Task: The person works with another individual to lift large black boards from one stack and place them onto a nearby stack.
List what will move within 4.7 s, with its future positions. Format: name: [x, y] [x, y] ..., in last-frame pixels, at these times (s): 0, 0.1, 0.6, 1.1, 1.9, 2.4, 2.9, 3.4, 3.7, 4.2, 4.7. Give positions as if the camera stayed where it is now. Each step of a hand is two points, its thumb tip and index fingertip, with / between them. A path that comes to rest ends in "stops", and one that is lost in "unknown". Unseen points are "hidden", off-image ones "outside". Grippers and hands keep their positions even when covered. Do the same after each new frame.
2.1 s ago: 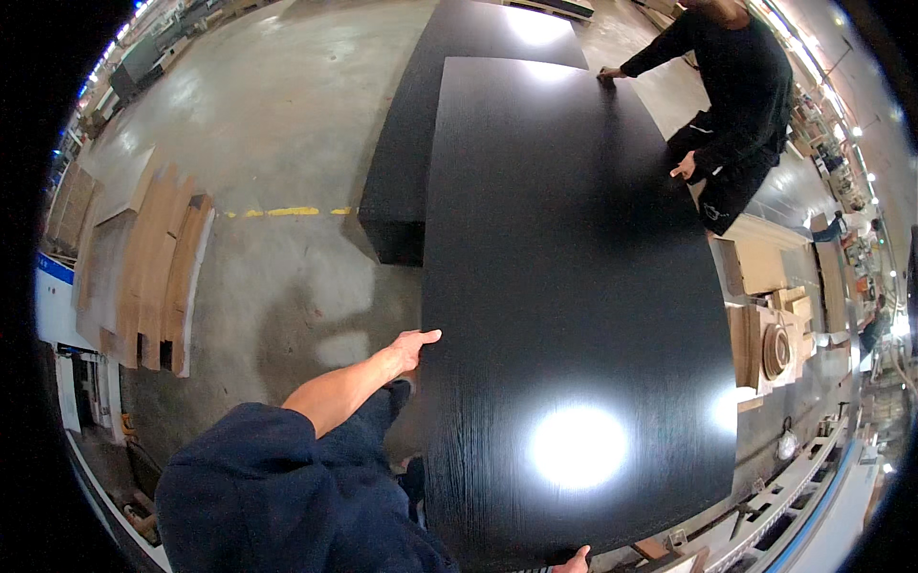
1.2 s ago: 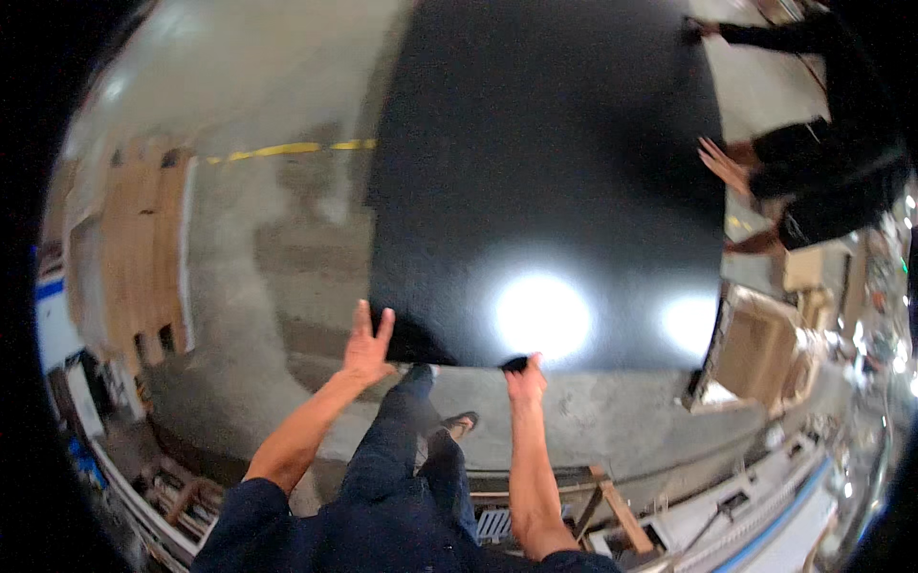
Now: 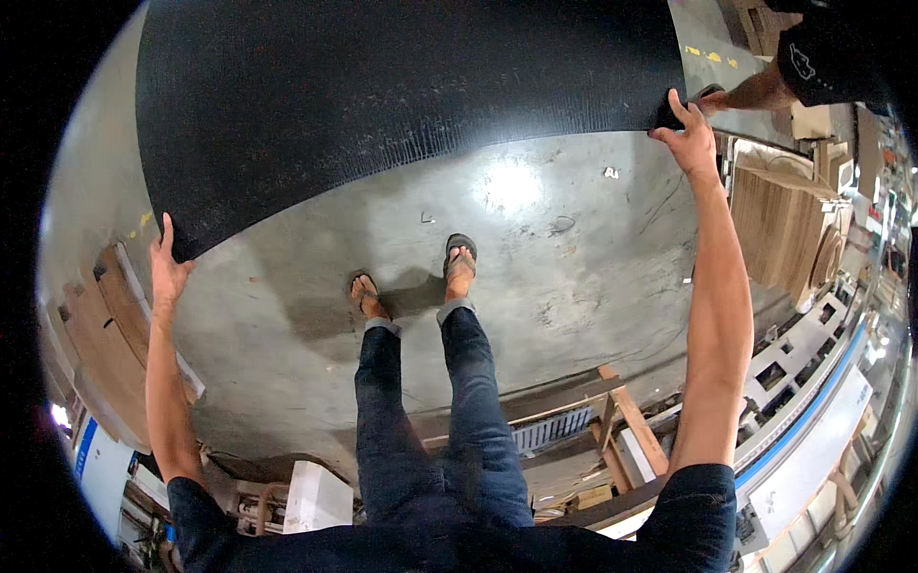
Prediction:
large black board: [402, 50] [407, 46] [416, 57] [411, 62] [356, 9] outside stops
left hand: [185, 264]/[166, 211] [187, 261]/[167, 209] [181, 263]/[164, 215] [179, 265]/[163, 218] [187, 248]/[168, 210] [446, 415]/[455, 385] [342, 300]/[332, 305] [491, 402]/[485, 399] [441, 384]/[435, 385] [396, 378]/[389, 380] [403, 381]/[397, 386]
right hand: [656, 134]/[670, 91] [654, 133]/[670, 91] [663, 132]/[671, 96] [654, 130]/[668, 96] [576, 180]/[615, 148] [515, 461]/[504, 453] [506, 443]/[500, 437] [537, 451]/[530, 447] [527, 445]/[521, 439] [542, 446]/[537, 440] [551, 441]/[545, 437]

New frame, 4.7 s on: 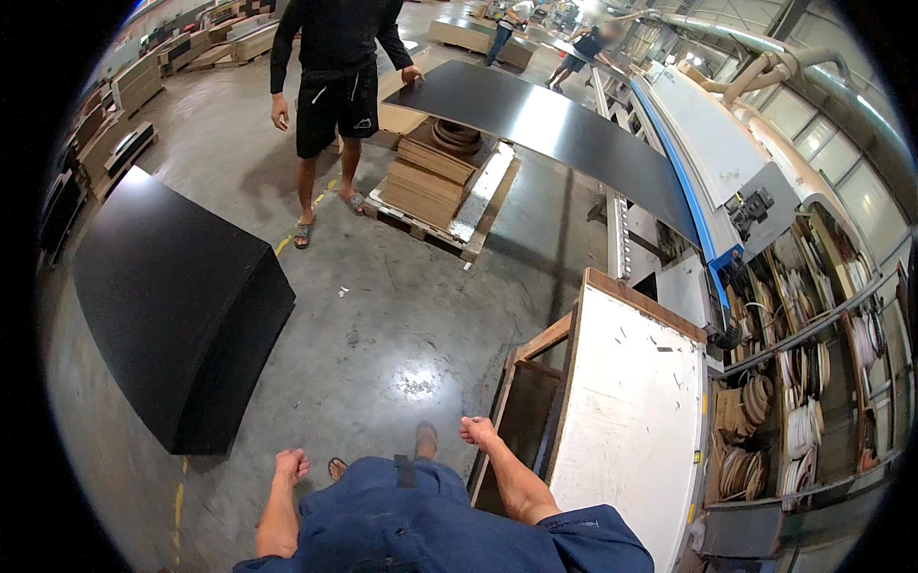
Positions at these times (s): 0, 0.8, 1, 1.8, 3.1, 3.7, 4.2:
large black board: [559, 129] [559, 129] [559, 129] [559, 129] [478, 229] [340, 348] [424, 434]
left hand: [300, 453]/[298, 456] [303, 443]/[302, 445] [305, 441]/[304, 443] [316, 448]/[315, 451] [419, 374]/[433, 372] [426, 437]/[438, 437] [281, 461]/[290, 460]
right hand: [462, 420]/[462, 425] [468, 398]/[466, 404] [482, 373]/[477, 379] [555, 298]/[534, 302] [532, 408]/[520, 407] [510, 483]/[496, 488] [614, 482]/[633, 479]

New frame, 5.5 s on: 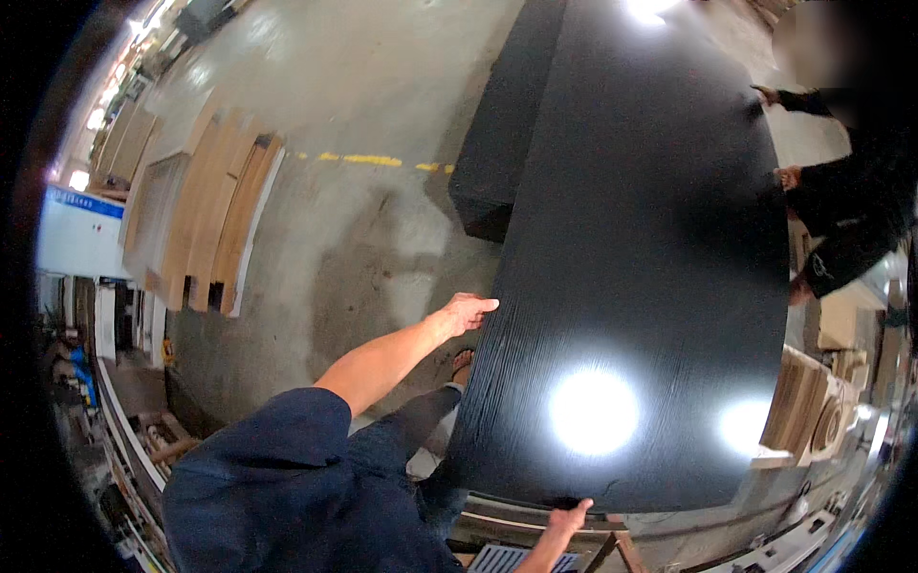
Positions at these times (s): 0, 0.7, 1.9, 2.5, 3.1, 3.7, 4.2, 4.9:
large black board: [638, 229] [601, 148] [648, 182] [623, 183] [602, 166] [649, 120] stops
left hand: [497, 303]/[491, 302] [431, 316]/[443, 286] [424, 199]/[447, 167] [427, 208]/[441, 172] [448, 209]/[446, 184] [555, 390]/[557, 366] [597, 488]/[610, 483] [576, 515]/[578, 503]
right hand: [595, 501]/[576, 492] [636, 363]/[632, 368] [725, 299]/[741, 284] [723, 298]/[741, 284] [570, 208]/[568, 184] [604, 357]/[575, 346] [661, 501]/[636, 462] [582, 547]/[576, 535]

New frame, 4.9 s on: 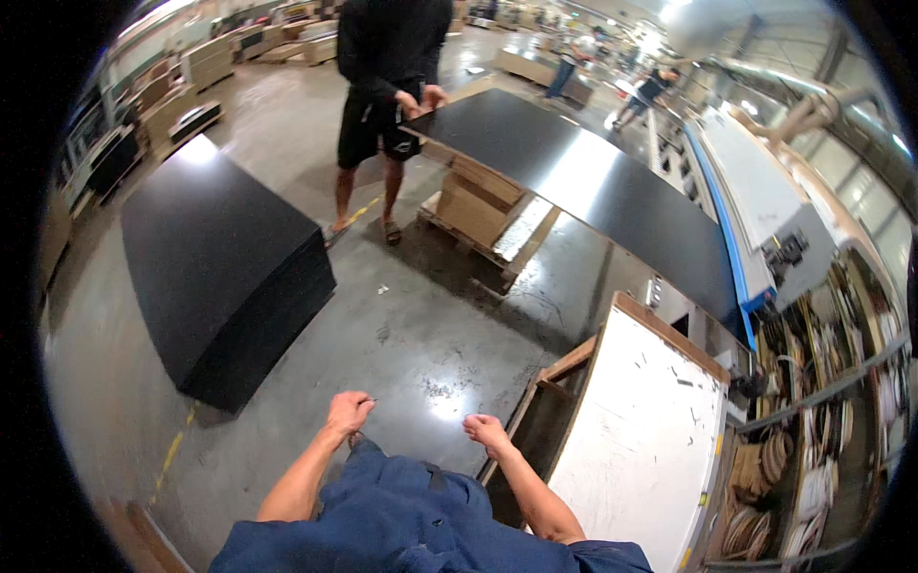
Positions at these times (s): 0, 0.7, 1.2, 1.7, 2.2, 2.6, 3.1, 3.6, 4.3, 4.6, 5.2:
large black board: [588, 172] [588, 172] [588, 172] [589, 279] [541, 287] [467, 312] [431, 340] [332, 298] [235, 305] [225, 309] [221, 289]
left hand: [373, 407]/[370, 403] [432, 384]/[426, 378] [486, 294]/[490, 309] [482, 319]/[487, 324] [463, 395]/[473, 398] [360, 415]/[373, 416] [259, 397]/[271, 397] [267, 396]/[277, 396] [224, 388]/[228, 390] [246, 438]/[218, 427] [214, 421]/[193, 396]
right hand: [468, 414]/[465, 418] [568, 362]/[569, 364] [596, 382]/[620, 388] [642, 422]/[635, 430] [623, 484]/[648, 495] [590, 520]/[610, 523] [604, 504]/[623, 509] [594, 419]/[596, 431] [433, 381]/[433, 394] [351, 381]/[349, 391] [274, 328]/[278, 340]

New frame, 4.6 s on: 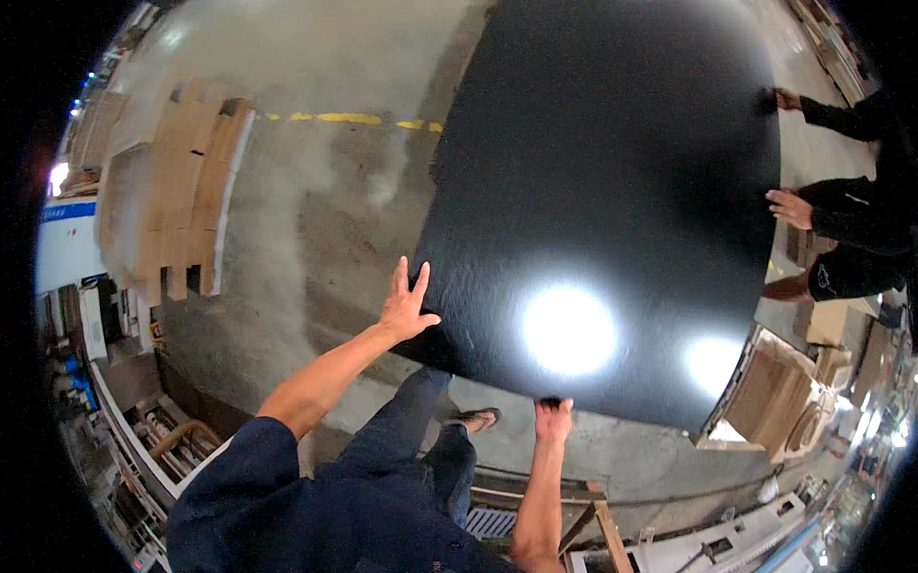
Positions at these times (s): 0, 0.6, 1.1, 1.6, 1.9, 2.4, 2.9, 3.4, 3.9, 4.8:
large black board: [602, 179] [650, 158] [666, 164] [721, 199] [728, 199] [733, 202] [716, 201] [724, 210] [741, 158] [741, 158]
left hand: [435, 318]/[421, 262] [423, 244]/[436, 190] [396, 184]/[423, 138] [392, 175]/[414, 126] [390, 177]/[407, 132] [391, 179]/[408, 135] [394, 178]/[406, 136] [397, 177]/[404, 137] [460, 226]/[465, 180] [467, 343]/[462, 345]
right hand: [572, 400]/[558, 389] [609, 281]/[593, 288] [716, 312]/[742, 307] [732, 295]/[752, 282] [735, 299]/[750, 286] [736, 301]/[750, 286] [741, 298]/[751, 287] [738, 294]/[749, 285] [686, 318]/[713, 309] [534, 509]/[531, 502]

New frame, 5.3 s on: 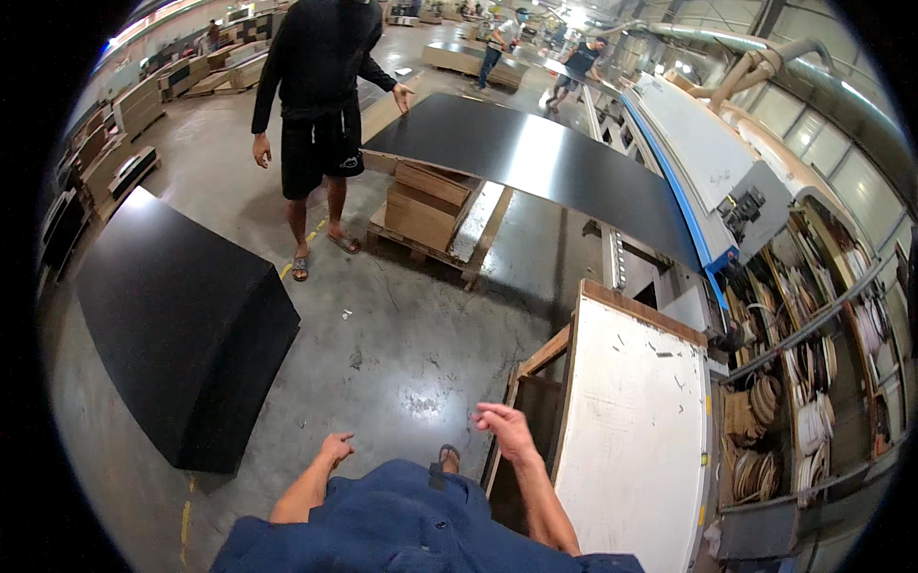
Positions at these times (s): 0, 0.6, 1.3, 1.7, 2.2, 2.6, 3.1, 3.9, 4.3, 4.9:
large black board: [545, 155] [545, 155] [545, 155] [545, 155] [499, 268] [433, 277] [347, 313] [279, 322] [235, 322] [247, 342]
left hand: [353, 449]/[351, 447] [340, 458]/[333, 453] [344, 465]/[340, 462] [427, 386]/[426, 386] [488, 352]/[492, 353] [486, 408]/[489, 411] [401, 456]/[407, 459] [330, 465]/[341, 461] [272, 401]/[249, 422] [237, 412]/[241, 415]
right hand: [486, 417]/[479, 409] outside [656, 369]/[665, 353] [592, 381]/[590, 379] [614, 406]/[626, 403] [626, 409]/[639, 412] [631, 443]/[640, 453] [552, 423]/[580, 425] [473, 400]/[494, 409] [474, 420]/[485, 431]

